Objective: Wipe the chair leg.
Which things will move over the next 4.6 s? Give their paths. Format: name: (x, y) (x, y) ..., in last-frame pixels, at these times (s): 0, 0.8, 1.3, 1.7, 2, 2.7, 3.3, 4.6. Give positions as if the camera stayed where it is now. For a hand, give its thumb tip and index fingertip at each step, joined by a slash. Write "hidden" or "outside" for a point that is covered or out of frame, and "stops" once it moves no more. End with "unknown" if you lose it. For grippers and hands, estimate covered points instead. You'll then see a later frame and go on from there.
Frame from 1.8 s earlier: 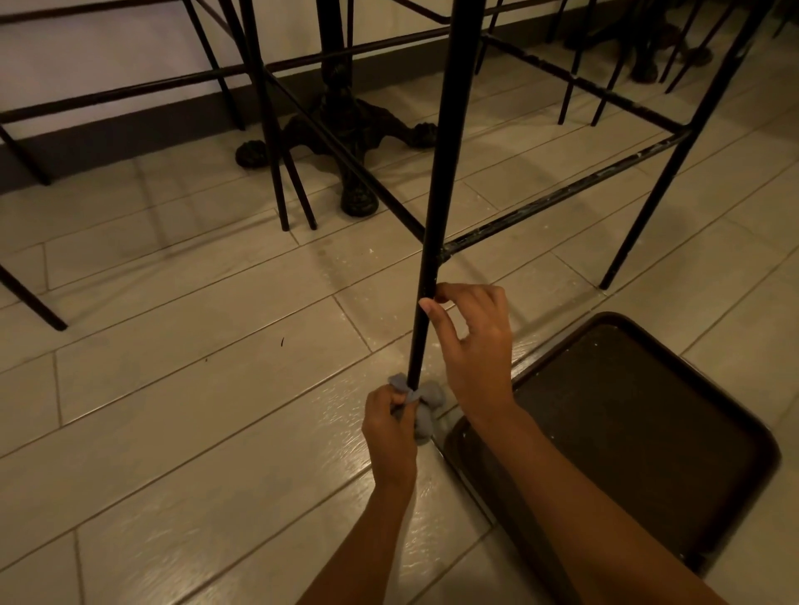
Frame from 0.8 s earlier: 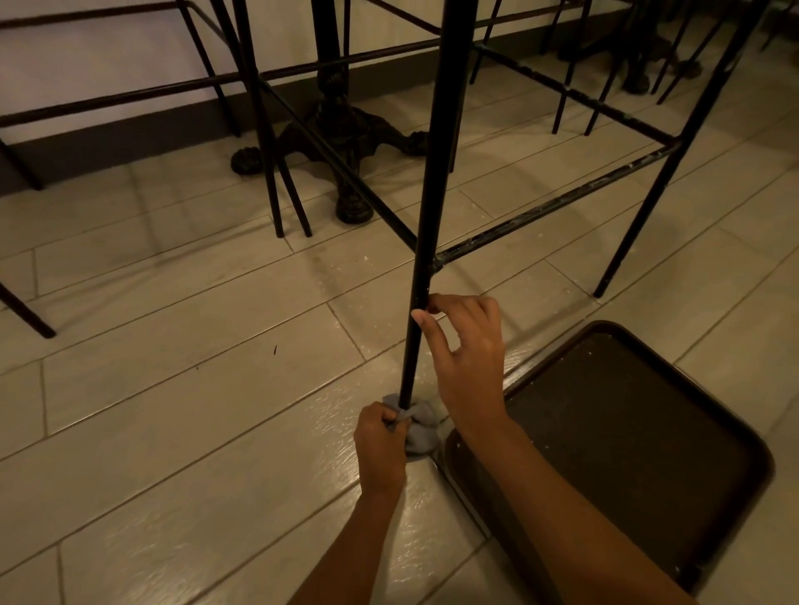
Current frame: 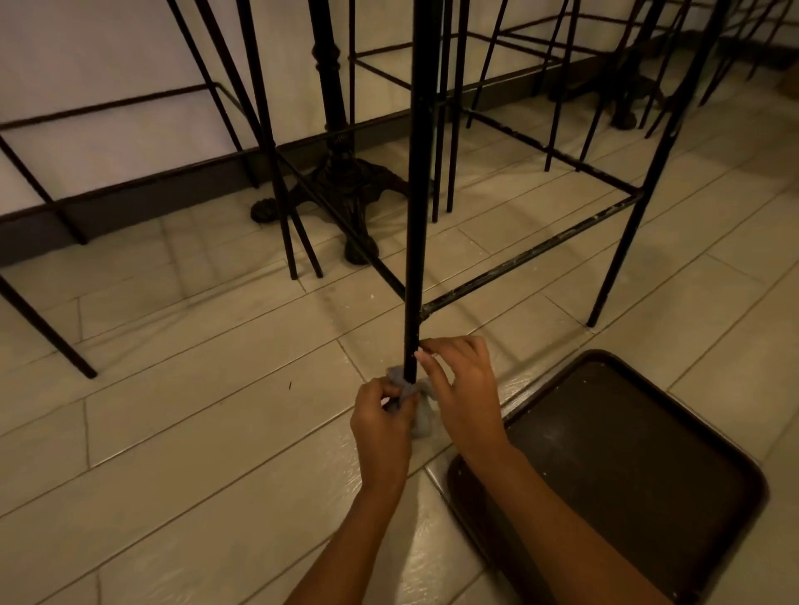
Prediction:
gray cleaning cloth: (413, 397) (417, 346) (455, 346) (439, 289) (442, 288) (474, 294) (464, 293) (496, 271)
left hand: (413, 393)/(406, 395) (424, 333)/(407, 328) (440, 339)/(436, 322) (415, 270)/(409, 241) (420, 271)/(411, 248) (426, 283)/(400, 244) (422, 296)/(394, 255) (463, 307)/(469, 260)
right hand: (422, 349)/(417, 345) (440, 339)/(430, 320) (467, 345)/(471, 313) (439, 288)/(435, 249) (416, 313)/(419, 278) (441, 298)/(439, 287) (466, 289)/(456, 274) (486, 278)/(484, 258)

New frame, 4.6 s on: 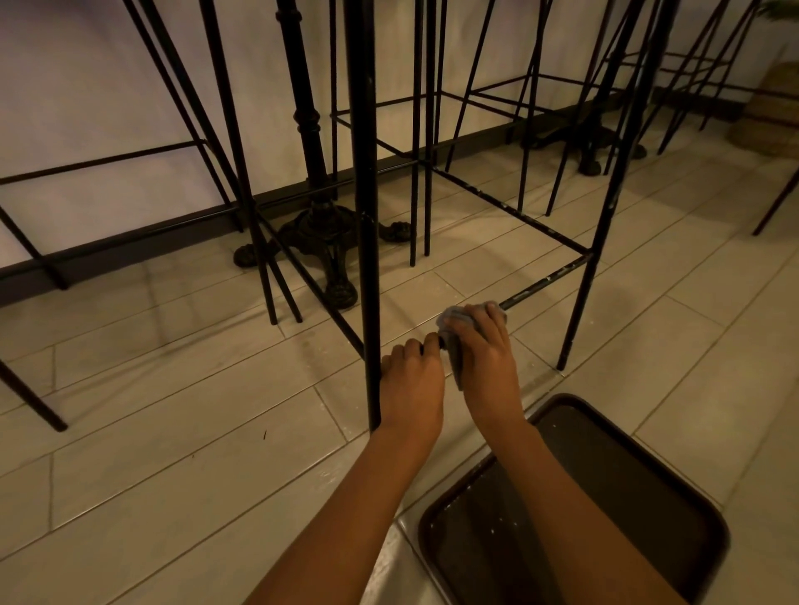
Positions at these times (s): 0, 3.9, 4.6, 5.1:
gray cleaning cloth: (456, 332) (531, 292) (552, 269) (560, 264)
left hand: (423, 369)/(429, 324) (468, 346)/(494, 285) stops
right hand: (446, 339)/(445, 320) (541, 295)/(528, 271) (553, 289)/(541, 269) (563, 279)/(549, 265)

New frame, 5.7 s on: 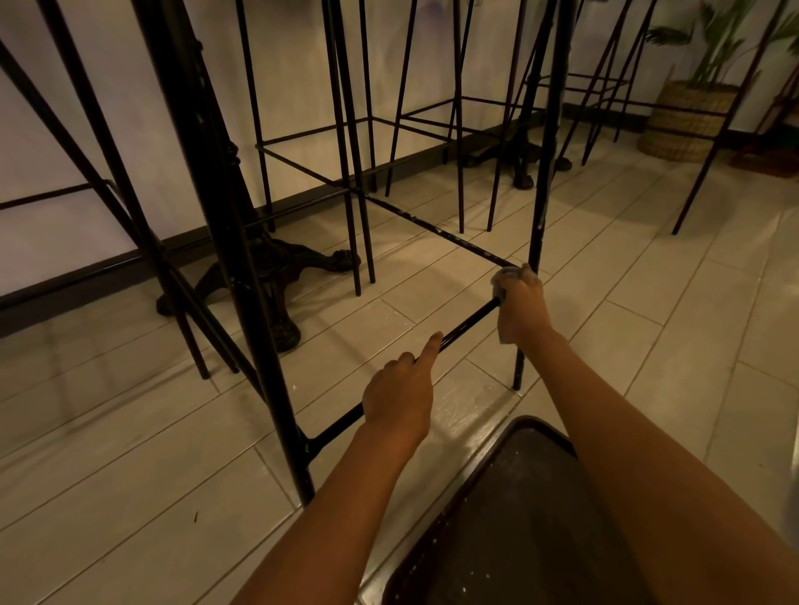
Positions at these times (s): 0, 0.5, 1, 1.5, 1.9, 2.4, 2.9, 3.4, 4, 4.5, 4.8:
gray cleaning cloth: (504, 293) (505, 295) (497, 311) (452, 341) (479, 309) (626, 163) (567, 106) (561, 155) (609, 56) (578, 87) (580, 72)
left hand: (413, 396)/(434, 322) (416, 389)/(434, 317) (416, 393)/(436, 323) (440, 333)/(434, 342) (491, 296)/(489, 310) (553, 106)/(579, 111) (506, 62)/(536, 83) (488, 153)/(483, 205) (573, 33)/(563, 51) (554, 68)/(541, 109) (570, 52)/(556, 76)
right hand: (507, 312)/(494, 297) (497, 313)/(506, 282) (499, 311)/(489, 300) (458, 344)/(441, 322) (485, 352)/(458, 310) (712, 102)/(667, 110) (601, 37)/(565, 85) (584, 82)/(581, 89) (587, 42)/(589, 54) (563, 60)/(547, 88) (554, 54)/(552, 66)

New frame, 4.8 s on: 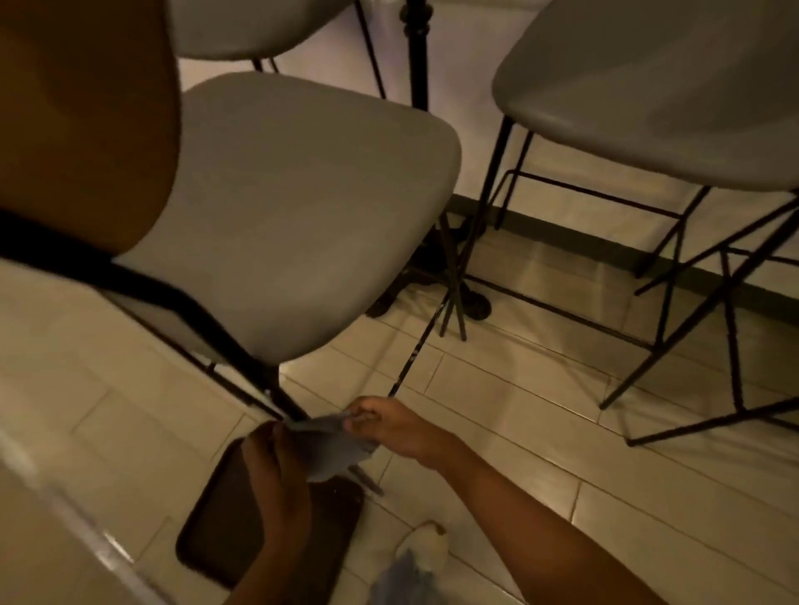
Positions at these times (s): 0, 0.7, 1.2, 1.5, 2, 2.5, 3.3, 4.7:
gray cleaning cloth: (327, 447) (339, 462) (330, 465) (314, 435) (292, 399) (303, 402) (322, 426) (337, 448)
left hand: (278, 426)/(279, 421) (294, 450)/(292, 448) (311, 459)/(286, 448) (301, 436)/(265, 431) (277, 400)/(239, 389) (273, 396)/(273, 405) (303, 422)/(300, 425) (321, 438)/(313, 442)
right hand: (345, 418)/(340, 420) (349, 422)/(342, 423) (340, 431)/(332, 425) (346, 411)/(334, 412) (359, 458)/(342, 433) (354, 457)/(339, 432) (362, 454)/(342, 435) (361, 453)/(341, 436)

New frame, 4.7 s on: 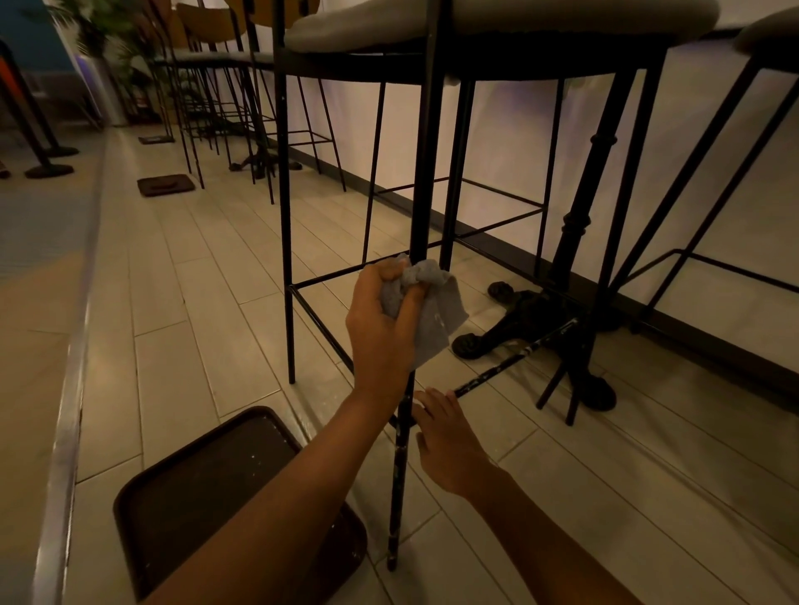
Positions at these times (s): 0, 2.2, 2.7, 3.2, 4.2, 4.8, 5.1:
gray cleaning cloth: (428, 307) (410, 450) (408, 472) (407, 468) (403, 504) (403, 520) (401, 529)
left hand: (415, 282)/(408, 269) (404, 434)/(399, 417) (401, 454)/(397, 438) (407, 451)/(396, 436) (399, 488)/(391, 474) (397, 504)/(386, 488) (396, 513)/(390, 499)
right hand: (416, 427)/(402, 391) (403, 429)/(397, 394) (425, 437)/(402, 396) (423, 438)/(403, 396) (433, 439)/(405, 399) stops

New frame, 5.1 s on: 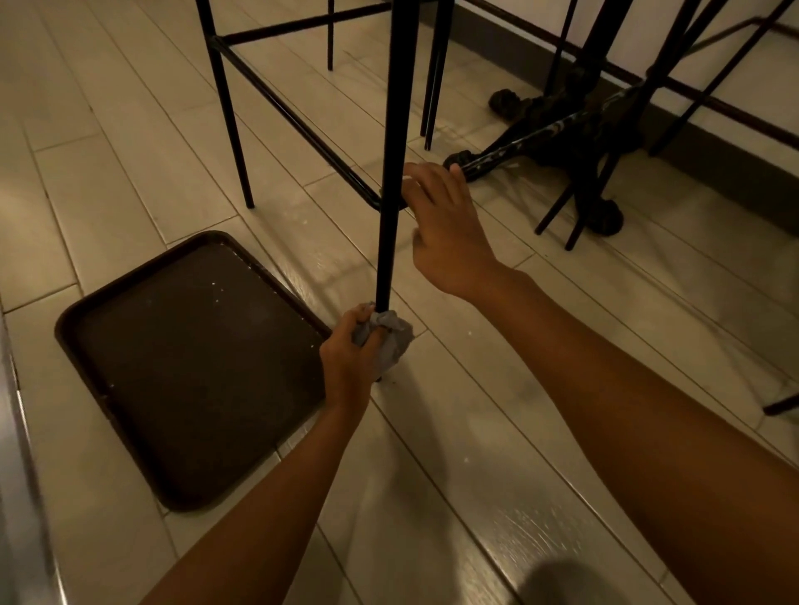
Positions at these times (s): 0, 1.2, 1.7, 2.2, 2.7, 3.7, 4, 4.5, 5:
gray cleaning cloth: (387, 338) (385, 363) (384, 372) (383, 379) (384, 382) (393, 286) (398, 242) (415, 180) (448, 174)
left hand: (381, 322)/(374, 309) (386, 350)/(379, 342) (379, 356)/(376, 354) (377, 367)/(375, 365) (379, 370)/(376, 363) (388, 271)/(381, 262) (393, 228)/(377, 213) (421, 165)/(389, 134) (424, 189)/(412, 170)
right hand: (423, 232)/(391, 184) (416, 233)/(390, 184) (422, 233)/(391, 184) (426, 233)/(392, 185) (426, 234)/(392, 182) (418, 231)/(390, 170) (419, 223)/(394, 162) (400, 212)/(415, 167) (473, 179)/(499, 151)

